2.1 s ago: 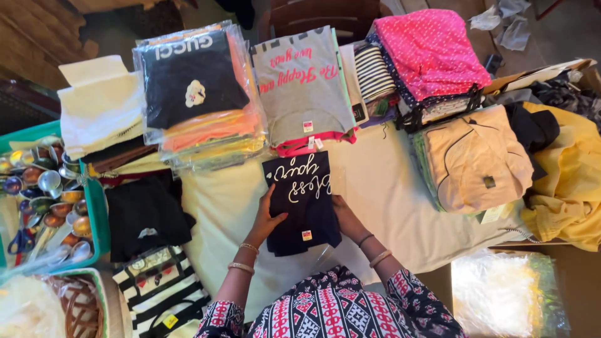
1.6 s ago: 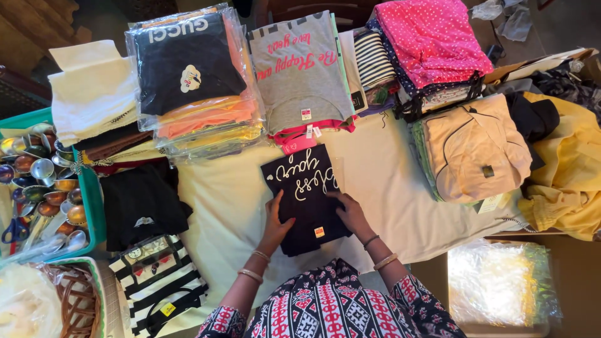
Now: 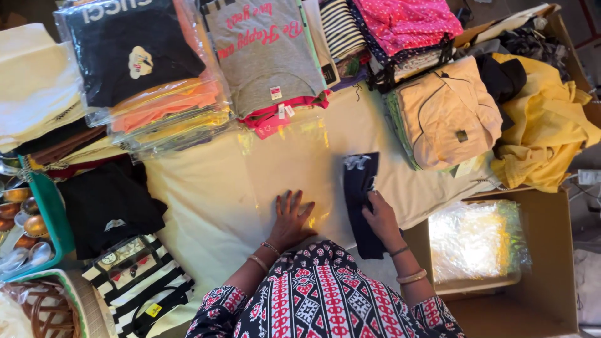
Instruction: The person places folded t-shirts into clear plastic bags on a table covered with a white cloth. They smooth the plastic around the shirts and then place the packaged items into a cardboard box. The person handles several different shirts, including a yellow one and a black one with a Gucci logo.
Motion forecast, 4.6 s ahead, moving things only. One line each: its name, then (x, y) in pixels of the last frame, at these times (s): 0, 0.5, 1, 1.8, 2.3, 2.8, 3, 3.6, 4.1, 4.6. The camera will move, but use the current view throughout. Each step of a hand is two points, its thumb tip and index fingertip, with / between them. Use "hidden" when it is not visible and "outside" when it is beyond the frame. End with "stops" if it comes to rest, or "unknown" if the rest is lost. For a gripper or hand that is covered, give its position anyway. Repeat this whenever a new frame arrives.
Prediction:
navy t-shirt with white script: (362, 202) (381, 209) (385, 213) (338, 221) (323, 196) (316, 161) (311, 161) (317, 171) (320, 178) (317, 176)
clear plastic bag: (291, 180) (291, 180) (301, 179) (299, 171) (323, 193) (317, 184) (309, 179) (314, 180) (313, 183) (307, 181)
left hand: (316, 227)/(311, 202) (320, 228)/(322, 205) (310, 220)/(312, 213) (316, 199)/(315, 197) (335, 229)/(340, 220) (344, 241)/(355, 231) (341, 240)/(354, 229) (328, 238)/(339, 220) (332, 244)/(342, 229) (330, 246)/(344, 230)
right hand: (363, 208)/(368, 197) (380, 213)/(388, 208) (384, 219)/(392, 213) (351, 250)/(344, 236) (330, 229)/(328, 218) (316, 177)/(315, 158) (307, 174)/(310, 159) (319, 190)/(322, 182) (299, 200)/(296, 177) (294, 192)/(293, 177)

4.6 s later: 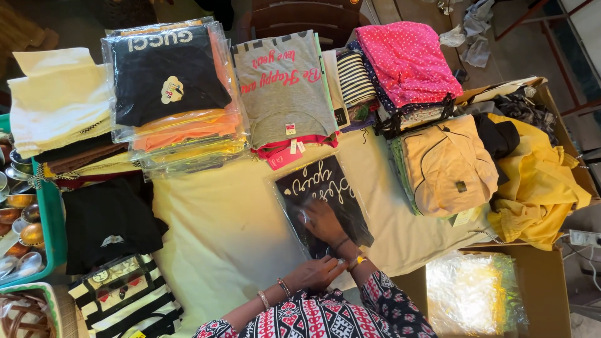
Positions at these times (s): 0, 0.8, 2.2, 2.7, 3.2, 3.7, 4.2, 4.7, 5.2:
navy t-shirt with white script: (322, 207) (314, 204) (316, 208) (311, 203) (312, 204) (312, 202) stops
clear plastic bag: (322, 208) (314, 206) (317, 210) (313, 207) (313, 206) (312, 204) (311, 203) stops
left hand: (331, 277)/(346, 262) (320, 281)/(332, 267) (300, 269)/(297, 271) (289, 266)/(288, 257) (292, 285)/(303, 263) (289, 261)/(288, 260) (284, 255)/(280, 248) (281, 259)/(287, 248) (323, 264)/(330, 240)
right hand: (298, 220)/(299, 206) (331, 239)/(338, 214) (368, 245)/(364, 235) (365, 246)/(364, 240) (376, 256)/(357, 242) (368, 246)/(369, 242) (363, 233)/(366, 235) (356, 230)/(360, 232) (356, 230)/(360, 231)

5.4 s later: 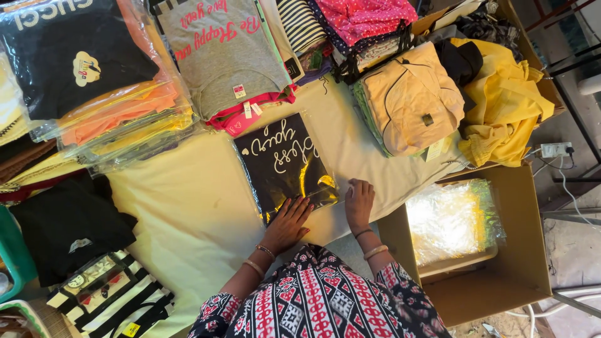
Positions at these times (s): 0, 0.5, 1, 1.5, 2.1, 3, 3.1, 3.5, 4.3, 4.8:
navy t-shirt with white script: (285, 168) (285, 167) (285, 167) (289, 171) (295, 175) (298, 186) (306, 187) (323, 167) (325, 123) (329, 117)
clear plastic bag: (286, 168) (286, 167) (286, 167) (290, 171) (296, 175) (301, 185) (308, 187) (326, 167) (327, 122) (332, 117)
bagged black Gucci and orange t-shirts: (80, 54) (80, 54) (80, 54) (80, 54) (80, 54) (80, 54) (80, 54) (80, 54) (78, 51) (66, 47)
left hand: (309, 231)/(311, 204) (304, 229)/(302, 202) (288, 231)/(284, 206) (287, 223)/(287, 208) (281, 216)/(252, 196) (211, 202)/(199, 193) (173, 174)/(150, 161) (132, 108)/(98, 64) (126, 109)/(109, 70) (82, 85)/(80, 63)
right hand: (343, 190)/(345, 184) (313, 210)/(317, 187) (321, 204)/(328, 181) (338, 195)/(347, 175) (335, 197)/(338, 191) (338, 211)/(334, 187) (343, 209)/(338, 183) (362, 192)/(360, 164) (355, 151)/(355, 114) (366, 143)/(363, 111)

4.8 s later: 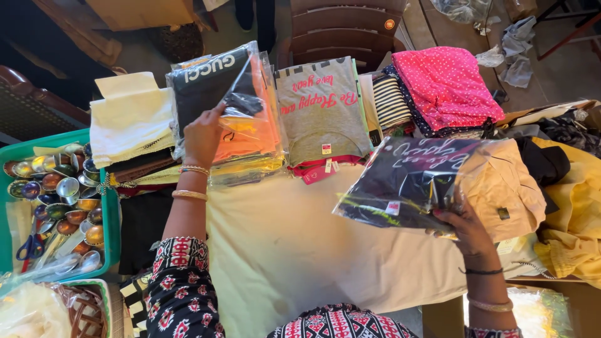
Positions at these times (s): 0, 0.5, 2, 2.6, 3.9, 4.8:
navy t-shirt with white script: (404, 184) (311, 48) hidden hidden hidden hidden
clear plastic bag: (407, 184) (314, 48) hidden hidden hidden hidden
bagged black Gucci and orange t-shirts: (216, 92) (192, 65) (236, 106) stops
left hand: (217, 120)/(222, 104) (174, 106)/(174, 101) (262, 151)/(247, 117) (299, 217)/(291, 190) (309, 295)/(310, 271) (288, 277)/(287, 264)
right hand: (439, 215)/(440, 185) (354, 105)/(359, 63) (315, 121)/(311, 116) (370, 147)/(381, 137) (380, 185)/(389, 171) outside

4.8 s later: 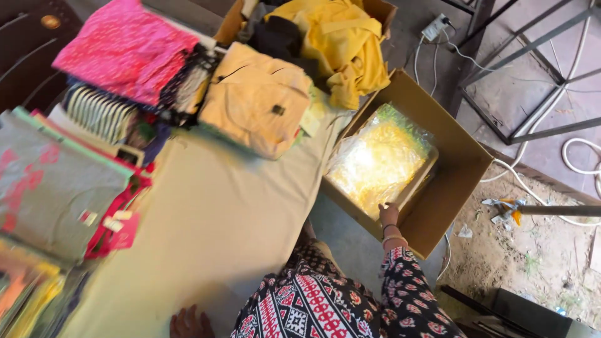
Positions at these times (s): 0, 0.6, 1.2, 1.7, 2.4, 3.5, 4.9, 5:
clear plastic bag: (378, 161) (378, 161) (401, 138) (274, 175) (205, 251) (182, 249) (161, 276) (162, 258)
left hand: (203, 307)/(192, 301) (228, 268)/(210, 252) (229, 258)/(212, 248) (221, 239)/(229, 221) (202, 284)/(188, 284) (232, 269)/(225, 263) (189, 289)/(181, 284) (184, 290)/(174, 284)
right hand: (379, 200)/(386, 198) (364, 191)/(380, 200) (411, 161)/(414, 155) (328, 161)/(323, 157) (244, 202)/(243, 199) (255, 215)/(248, 204) (221, 227)/(204, 216) (211, 220)/(197, 211)

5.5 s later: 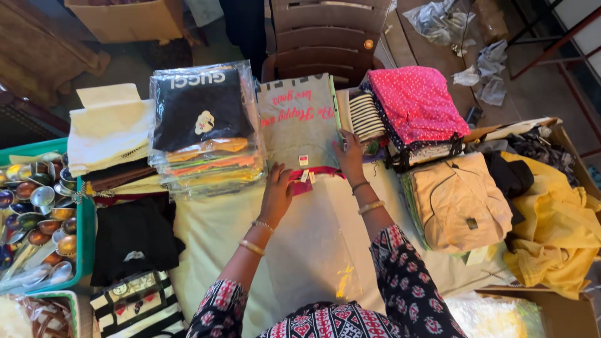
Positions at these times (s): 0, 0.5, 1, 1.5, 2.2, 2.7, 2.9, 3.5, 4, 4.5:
grey t-shirt with pink script: (299, 122) (305, 125) (299, 128) (301, 128) (306, 129) (310, 134) (313, 163) (300, 262) (298, 266) (310, 268)
left hand: (290, 185)/(291, 171) (291, 136)/(272, 124) (286, 134)/(263, 132) (296, 137)/(293, 119) (297, 131)/(288, 120) (304, 141)/(297, 114) (302, 172)/(291, 147) (283, 288)/(260, 267) (295, 280)/(277, 255) (311, 298)/(308, 272)
right hand: (334, 143)/(341, 131) (328, 130)/(335, 114) (330, 137)/(325, 121) (329, 137)/(334, 117) (328, 137)/(340, 125) (336, 156)/(343, 146) (347, 174)/(350, 164) (339, 263)/(344, 248) (318, 254)/(325, 248) (320, 258)/(327, 246)

